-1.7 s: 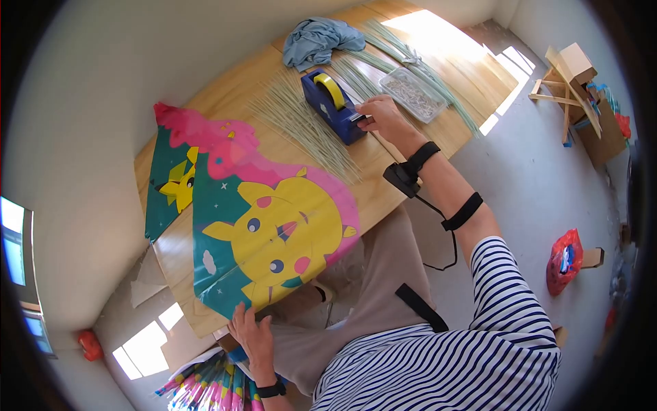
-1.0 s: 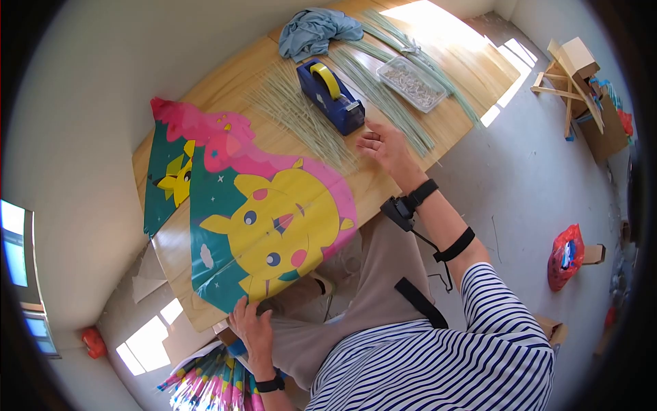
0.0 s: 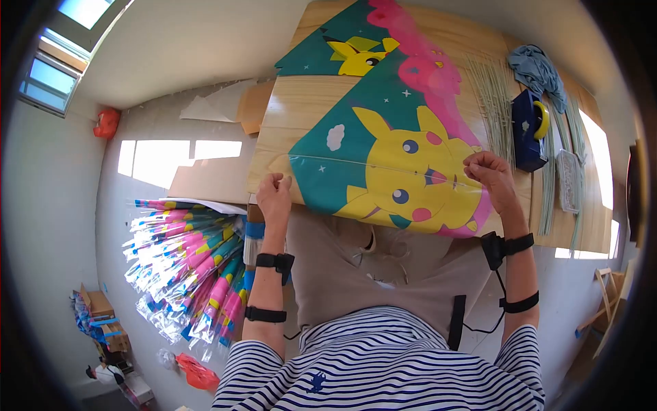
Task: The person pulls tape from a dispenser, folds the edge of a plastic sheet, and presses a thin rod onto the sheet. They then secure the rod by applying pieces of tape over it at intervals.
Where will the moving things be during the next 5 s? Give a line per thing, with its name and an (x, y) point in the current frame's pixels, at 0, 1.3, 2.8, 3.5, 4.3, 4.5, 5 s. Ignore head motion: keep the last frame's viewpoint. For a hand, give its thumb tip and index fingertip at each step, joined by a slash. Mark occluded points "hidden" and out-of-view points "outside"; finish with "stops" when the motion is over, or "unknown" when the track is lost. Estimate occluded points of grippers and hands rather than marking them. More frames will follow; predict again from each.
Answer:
Pikachu-printed plastic kite sheet: (395, 170) (325, 296) (476, 331) (478, 331) (478, 322) (480, 323) (477, 315)
piece of clear tape: (464, 167) (366, 198) (599, 282) (599, 283) (592, 273) stops
left hand: (288, 179)/(280, 178) (220, 228)/(243, 165) (549, 290)/(583, 241) (555, 292)/(587, 249) (560, 286)/(585, 257) (558, 291)/(586, 258) (556, 275)/(573, 245)
right hand: (473, 164)/(469, 163) (386, 238)/(378, 209) (617, 287)/(620, 260) (616, 284)/(621, 264) (611, 271)/(617, 252) (610, 273)/(616, 254) (614, 269)/(620, 251)

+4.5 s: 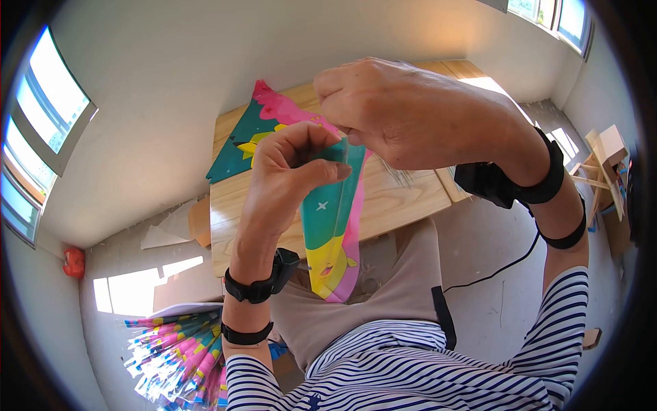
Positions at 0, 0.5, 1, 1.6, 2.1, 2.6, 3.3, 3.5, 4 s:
piece of clear tape: (345, 145) (343, 145) (325, 136) (333, 140) (334, 143) (328, 134) (324, 141) hidden hidden
left hand: (336, 167)/(337, 143) (338, 165)/(332, 147) (318, 134)/(320, 144) (342, 152)/(333, 150) (333, 154)/(332, 150) (324, 153)/(317, 157) (313, 146)/(310, 148) (313, 144)/(311, 147) (317, 153)/(314, 144)
right hand: (364, 132)/(360, 124) (366, 128)/(365, 119) (350, 132)/(354, 129) (351, 127)/(349, 120) (346, 124)/(360, 114) (327, 106)/(326, 75) (338, 147)/(327, 116) (336, 148)/(326, 129) (337, 148)/(344, 142)

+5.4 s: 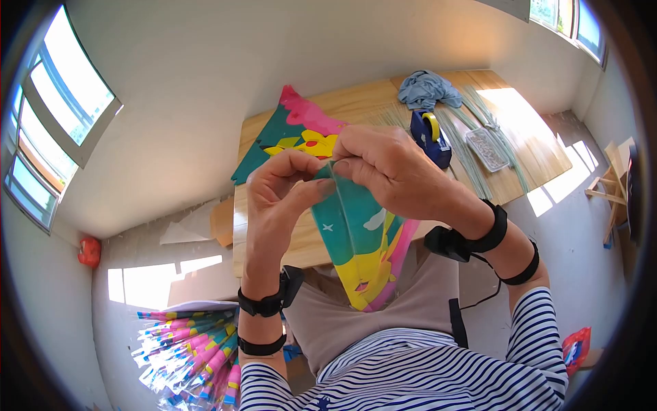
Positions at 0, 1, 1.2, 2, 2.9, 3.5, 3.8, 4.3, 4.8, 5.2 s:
Pikachu-printed plastic kite sheet: (361, 240) (364, 245) (364, 245) (364, 240) (364, 242) (354, 213) (350, 250) (363, 251) stops
left hand: (317, 178)/(322, 165) (325, 176)/(318, 162) (325, 176)/(320, 162) (312, 174)/(315, 163) (315, 171)/(318, 176) (289, 202)/(278, 185) (306, 166)/(311, 162) (321, 182)/(324, 179) stops
right hand: (342, 164)/(348, 161) (339, 169)/(343, 165) (339, 170)/(343, 165) (339, 178)/(345, 171) (340, 179)/(345, 174) (365, 114)/(371, 116) (335, 184)/(333, 179) (349, 182)/(357, 181) (347, 183)/(351, 182) (347, 183)/(359, 183)

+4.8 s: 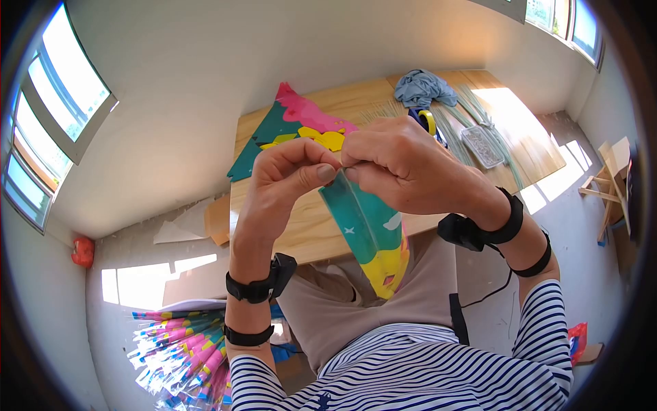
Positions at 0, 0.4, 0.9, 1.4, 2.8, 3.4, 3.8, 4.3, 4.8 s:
Pikachu-printed plastic kite sheet: (374, 234) (374, 235) (375, 237) (375, 239) (363, 220) (381, 149) (287, 167) (280, 193) (276, 191)
left hand: (331, 167)/(333, 166) (330, 169)/(333, 166) (327, 175)/(329, 169) (328, 172)/(329, 169) (317, 173)/(309, 155) (378, 237)/(344, 183) (298, 193)/(302, 188) (251, 225)/(255, 222) (258, 221)/(261, 220)
right hand: (358, 169)/(361, 169) (357, 169)/(369, 170) (358, 171)/(369, 172) (355, 173)/(364, 173) (364, 149)/(372, 146) (345, 25)/(346, 30) (201, 125)/(207, 129) (321, 178)/(329, 182) (294, 186)/(303, 192)

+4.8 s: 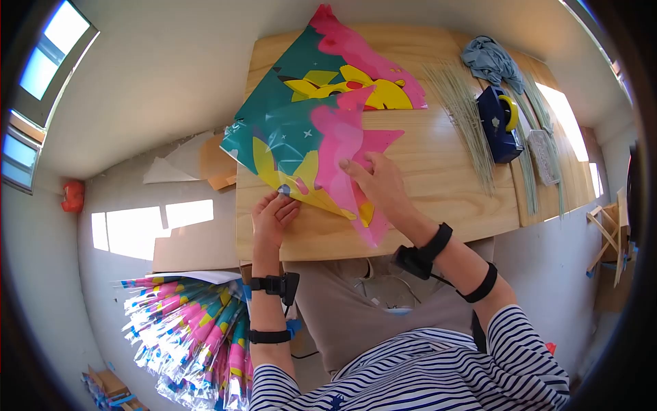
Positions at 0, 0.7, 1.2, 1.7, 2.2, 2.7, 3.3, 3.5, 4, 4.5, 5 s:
Pikachu-printed plastic kite sheet: (313, 159) (329, 139) (327, 174) (312, 198) (315, 192) (337, 181) (336, 163) (332, 163) (332, 171) (346, 178) (346, 178)
thin pale rod with small connector: hidden hidden hidden hidden hidden hidden hidden hidden (481, 140) (443, 162) (453, 167)
left hand: (280, 195)/(282, 191) (325, 229)/(337, 219) (228, 201)/(209, 193) (234, 213)/(217, 207) (257, 223)/(227, 207) (335, 247)/(322, 198) (330, 224)/(328, 170) (334, 227)/(323, 179) (328, 247)/(325, 203) (406, 220)/(409, 191) (442, 167)/(445, 158)
right hand: (349, 164)/(358, 173) (469, 122)/(485, 91) (421, 222)/(420, 216) (421, 261)/(424, 274) (385, 119)/(389, 108) (436, 207)/(441, 183) (480, 169)/(480, 165) (486, 167)/(486, 166) (497, 178)/(495, 176) (485, 207)/(485, 206) (490, 210)/(492, 206)

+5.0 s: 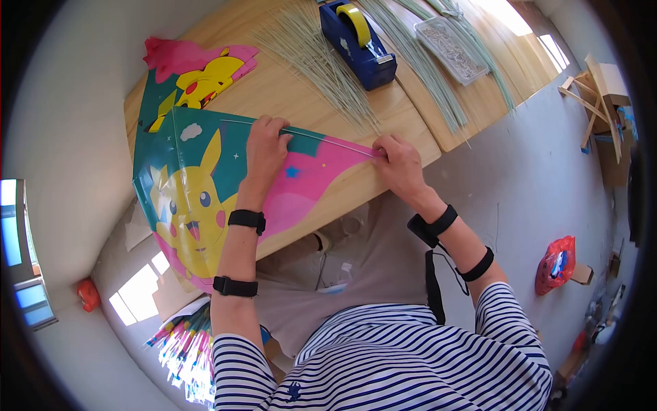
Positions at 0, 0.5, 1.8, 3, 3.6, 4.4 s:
thin pale rod with small connector: (298, 132) (305, 131) (307, 155) (304, 155) (300, 154) (293, 153)
left hand: (288, 137)/(286, 126) (323, 139)/(321, 136) (330, 191)/(328, 173) (333, 167)/(339, 160) (332, 168)/(336, 161) (333, 173)/(335, 163)
right hand: (376, 155)/(378, 149) (374, 157)/(379, 149) (379, 178)/(382, 176) (383, 180)/(386, 177) (383, 180)/(386, 177) (370, 174)/(374, 172)

